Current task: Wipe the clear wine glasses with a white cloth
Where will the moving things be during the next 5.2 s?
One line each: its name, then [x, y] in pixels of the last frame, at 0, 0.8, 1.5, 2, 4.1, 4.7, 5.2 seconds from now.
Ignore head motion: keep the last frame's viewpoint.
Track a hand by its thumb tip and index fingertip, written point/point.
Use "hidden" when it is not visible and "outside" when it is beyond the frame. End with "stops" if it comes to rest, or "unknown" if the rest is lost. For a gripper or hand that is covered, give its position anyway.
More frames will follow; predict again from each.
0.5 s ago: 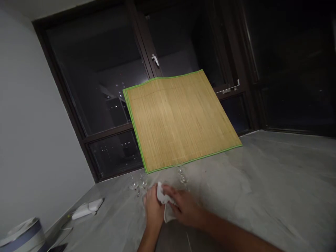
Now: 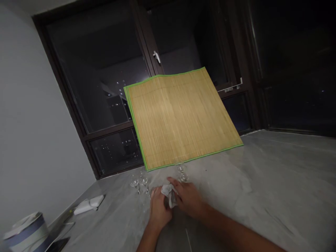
white cloth: [169, 194] [169, 203] [172, 199] hidden [206, 163] [212, 166] [226, 160]
clear wine glass: [165, 196] [164, 194] [166, 193] [166, 197] [178, 193] [194, 186] [196, 174]
left hand: [168, 203]/[171, 194] [164, 195]/[161, 183] [163, 200]/[165, 186] [167, 203]/[166, 192] [190, 204]/[184, 193] [202, 188]/[197, 186] unknown

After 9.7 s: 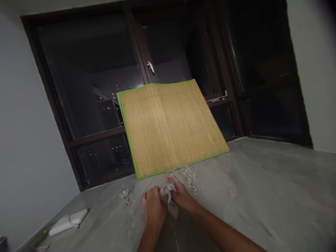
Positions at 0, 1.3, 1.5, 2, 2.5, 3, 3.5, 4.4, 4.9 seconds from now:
white cloth: [171, 197] [169, 190] [168, 190] [193, 163] [196, 161] [195, 162] [176, 177] [164, 193] [170, 188]
clear wine glass: [163, 195] [163, 188] [161, 189] [174, 181] stops
clear wine glass: [124, 195] [124, 195] [124, 195] [124, 195] [124, 195] [124, 195] [123, 196] [158, 198] [156, 193]
left hand: [156, 199]/[161, 193] [169, 191]/[170, 195] [167, 190]/[164, 191] [180, 193]/[178, 190] [182, 193]/[180, 184] [176, 195]/[178, 188] [128, 195]/[117, 195] [155, 206]/[159, 205] [151, 200]/[153, 197]
right hand: [170, 191]/[165, 180] [170, 184]/[170, 179] [169, 187]/[170, 180] [193, 162]/[198, 157] [197, 159]/[202, 155] [196, 160]/[200, 156] [179, 179]/[178, 169] [170, 193]/[161, 183] [171, 189]/[167, 180]

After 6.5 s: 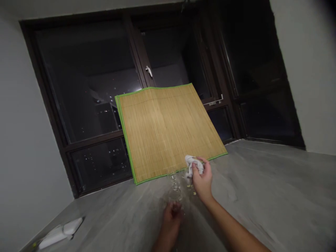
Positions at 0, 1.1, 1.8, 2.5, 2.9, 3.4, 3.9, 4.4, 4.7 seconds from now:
white cloth: [194, 165] [203, 173] stops
clear wine glass: [175, 185] [175, 185] [177, 184] [175, 202] [162, 211] [140, 206] [128, 203] stops
clear wine glass: [175, 197] [181, 199] [181, 191] [177, 222] [160, 236] [137, 219] [126, 214] [123, 215] [123, 216]
clear wine glass: [173, 178] [173, 178] [174, 177] [173, 190] [164, 197] [142, 195] [131, 194] stops
left hand: [183, 209]/[178, 209] [190, 217]/[184, 198] [190, 203]/[185, 188] [191, 251]/[194, 222] outside/[181, 232] [147, 229]/[153, 211] [137, 222]/[140, 206] [133, 226]/[137, 207] [129, 232]/[135, 214]
right hand: [193, 164]/[197, 159] [206, 172]/[207, 166] stops

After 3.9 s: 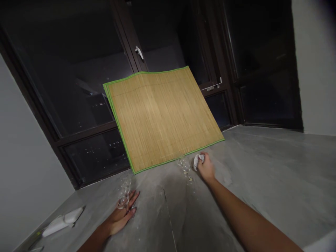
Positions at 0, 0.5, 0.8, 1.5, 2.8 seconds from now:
clear wine glass: [123, 203] [120, 204] [120, 205] [117, 206] [114, 213]
left hand: [135, 209]/[138, 194] [131, 212]/[135, 196] [128, 218]/[133, 201] [124, 224]/[130, 207] [168, 230]/[167, 217]

